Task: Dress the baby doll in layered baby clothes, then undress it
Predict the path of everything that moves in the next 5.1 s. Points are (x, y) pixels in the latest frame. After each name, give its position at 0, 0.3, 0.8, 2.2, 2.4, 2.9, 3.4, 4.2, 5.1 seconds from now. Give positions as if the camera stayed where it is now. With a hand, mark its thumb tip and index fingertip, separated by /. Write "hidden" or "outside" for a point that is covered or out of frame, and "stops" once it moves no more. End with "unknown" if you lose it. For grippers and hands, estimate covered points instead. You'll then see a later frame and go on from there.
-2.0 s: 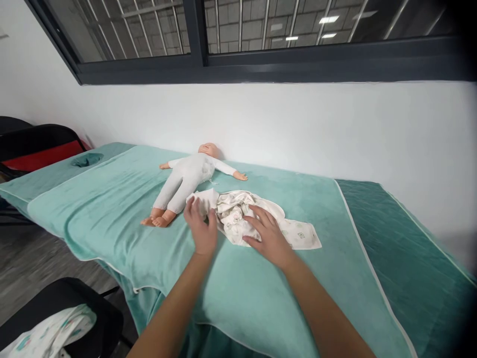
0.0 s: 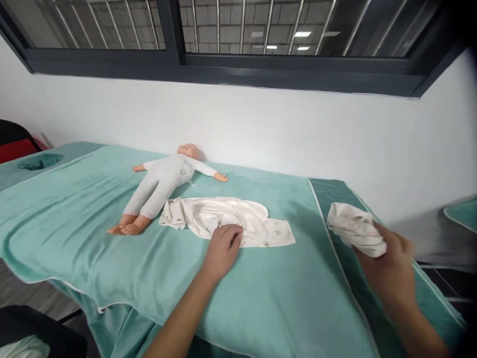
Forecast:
white long-sleeved baby shirt: (226, 217) (226, 217) (226, 217) (290, 314) (331, 297) (291, 280) (312, 301) (272, 258) (254, 250)
crumpled cream patterned baby garment: (356, 229) (348, 247) (379, 273) (388, 279) stops
left hand: (241, 235)/(245, 235) (229, 222)/(234, 214) (231, 240)/(237, 233) (256, 217)/(265, 192) (262, 209)/(294, 200) (227, 200)/(255, 192) (206, 189)/(240, 180) (206, 192)/(202, 197) (243, 219)/(235, 201)
right hand: (346, 244)/(360, 229) (359, 269)/(362, 246) (377, 302)/(382, 272) (290, 246)/(311, 221) (335, 228)/(370, 231) (334, 258)/(326, 251) (349, 254)/(365, 251) (349, 207)/(331, 209) (267, 227)/(270, 217)

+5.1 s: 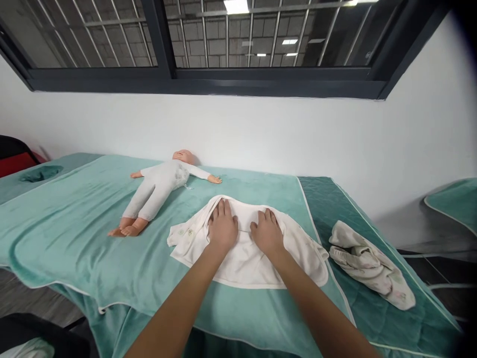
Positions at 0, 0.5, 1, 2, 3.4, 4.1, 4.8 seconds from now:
white long-sleeved baby shirt: (245, 246) (248, 220) (249, 210) stops
left hand: (234, 217)/(227, 201) (238, 198)/(230, 184) (238, 188)/(232, 177) (238, 195)/(231, 189) (196, 204)/(198, 198) (196, 197)/(200, 190) (196, 207)/(197, 204)
right hand: (257, 223)/(260, 214) (257, 202)/(262, 190) (258, 195)/(262, 184) (257, 197)/(260, 190) (231, 213)/(233, 201) (218, 208)/(221, 198) (236, 254)/(234, 233)

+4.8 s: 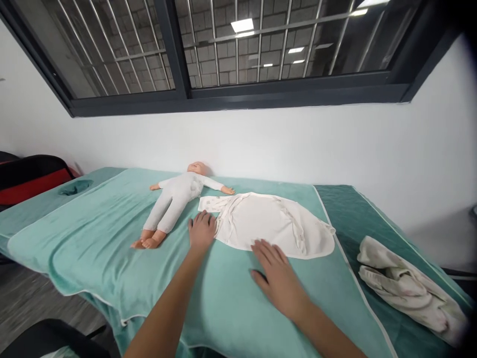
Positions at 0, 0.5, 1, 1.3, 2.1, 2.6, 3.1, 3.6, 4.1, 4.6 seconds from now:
white long-sleeved baby shirt: (262, 222) (259, 223) (262, 222) (264, 223) (272, 223) (266, 223) (266, 223) (260, 224) (262, 223) (257, 221)
left hand: (212, 218)/(212, 215) (213, 221)/(214, 221) (216, 223)/(213, 218) (218, 231)/(214, 228) (239, 237)/(239, 238) (214, 228)/(217, 224) (222, 231)/(226, 229) (223, 230)/(227, 228) (223, 229)/(227, 228) (224, 233)/(230, 231)
right hand: (254, 269)/(251, 247) (291, 249)/(290, 253) (255, 236)/(253, 225) (241, 206)/(244, 200) (252, 205)/(251, 200) (235, 211)/(232, 203) (234, 243)/(231, 228) (314, 218)/(317, 219) (278, 235)/(274, 224) (266, 239)/(259, 226)

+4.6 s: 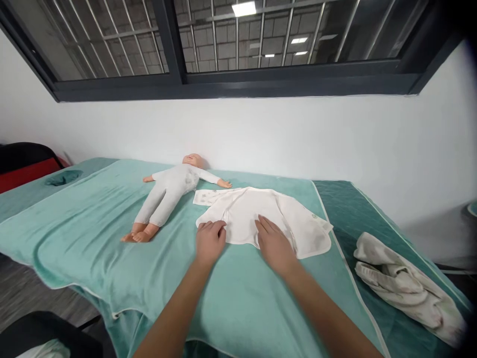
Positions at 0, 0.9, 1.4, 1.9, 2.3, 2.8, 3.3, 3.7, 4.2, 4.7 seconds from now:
white long-sleeved baby shirt: (253, 216) (254, 217) (255, 218) (255, 215) (257, 216) (258, 217) (261, 219) (260, 219) (258, 219) (262, 220)
left hand: (219, 228)/(225, 226) (217, 229)/(223, 228) (217, 228)/(223, 227) (223, 230)/(229, 228) (229, 241)/(234, 242) (223, 230)/(225, 231) (217, 221)/(218, 226) (216, 220)/(216, 226) (212, 218)/(212, 227) (209, 215)/(209, 226)
right hand: (262, 234)/(255, 221) (268, 209)/(275, 201) (267, 208)/(273, 199) (245, 234)/(249, 216) (247, 236)/(248, 220) (237, 258)/(229, 240) (227, 234)/(234, 219) (212, 248)/(216, 225) (205, 268)/(209, 243) (226, 221)/(235, 210)

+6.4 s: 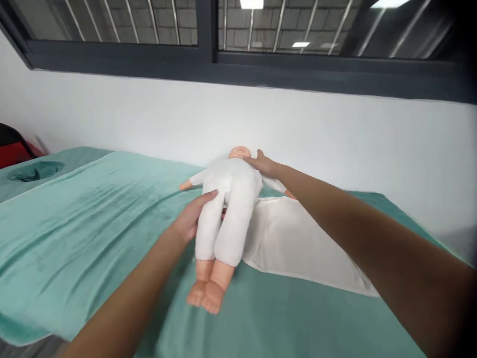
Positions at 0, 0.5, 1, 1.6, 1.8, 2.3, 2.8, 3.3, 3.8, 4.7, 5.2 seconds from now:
baby doll in white bodysuit: (233, 180) (324, 214) (309, 217) (306, 226) (317, 228) (328, 230) (328, 234) (328, 226) (325, 223) (316, 216) (317, 216)
white long-sleeved baby shirt: (294, 241) (294, 241) (294, 241) (285, 243) (279, 241) (285, 236) (285, 240) (285, 238) (297, 238) (308, 236) (303, 238)
left hand: (219, 193)/(227, 201) (333, 238)/(321, 229) (280, 216)/(282, 220) (275, 214)/(275, 211) (268, 211)/(262, 207) (254, 204)/(253, 204) (267, 209)/(267, 212) (262, 215)/(260, 214) (282, 219)/(282, 218) (316, 204)/(315, 207) (339, 236)/(338, 235)
right hand: (243, 159)/(260, 151) (326, 184)/(340, 175) (302, 182)/(300, 175) (268, 205)/(266, 197) (274, 204)/(271, 195) (277, 208)/(276, 204) (273, 207)/(277, 204) (361, 211)/(355, 205) (363, 223)/(350, 214) (336, 227)/(326, 208) (339, 226)/(326, 210)

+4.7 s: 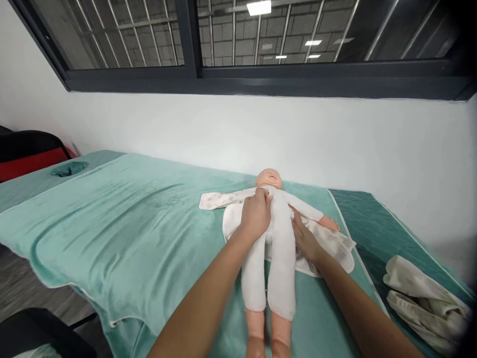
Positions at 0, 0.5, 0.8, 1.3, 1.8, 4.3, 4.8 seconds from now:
baby doll in white bodysuit: (274, 209) (273, 209) (270, 209) (270, 210) (271, 210) (258, 207) (261, 205)
white long-sleeved baby shirt: (276, 229) (272, 231) (271, 228) (266, 226) (268, 225) hidden (303, 226)
left hand: (268, 197)/(268, 199) (277, 223)/(280, 222) (276, 238)/(282, 232) (260, 242)/(265, 240) (265, 207)/(267, 200) (302, 213)/(301, 209) (310, 194)/(302, 189)

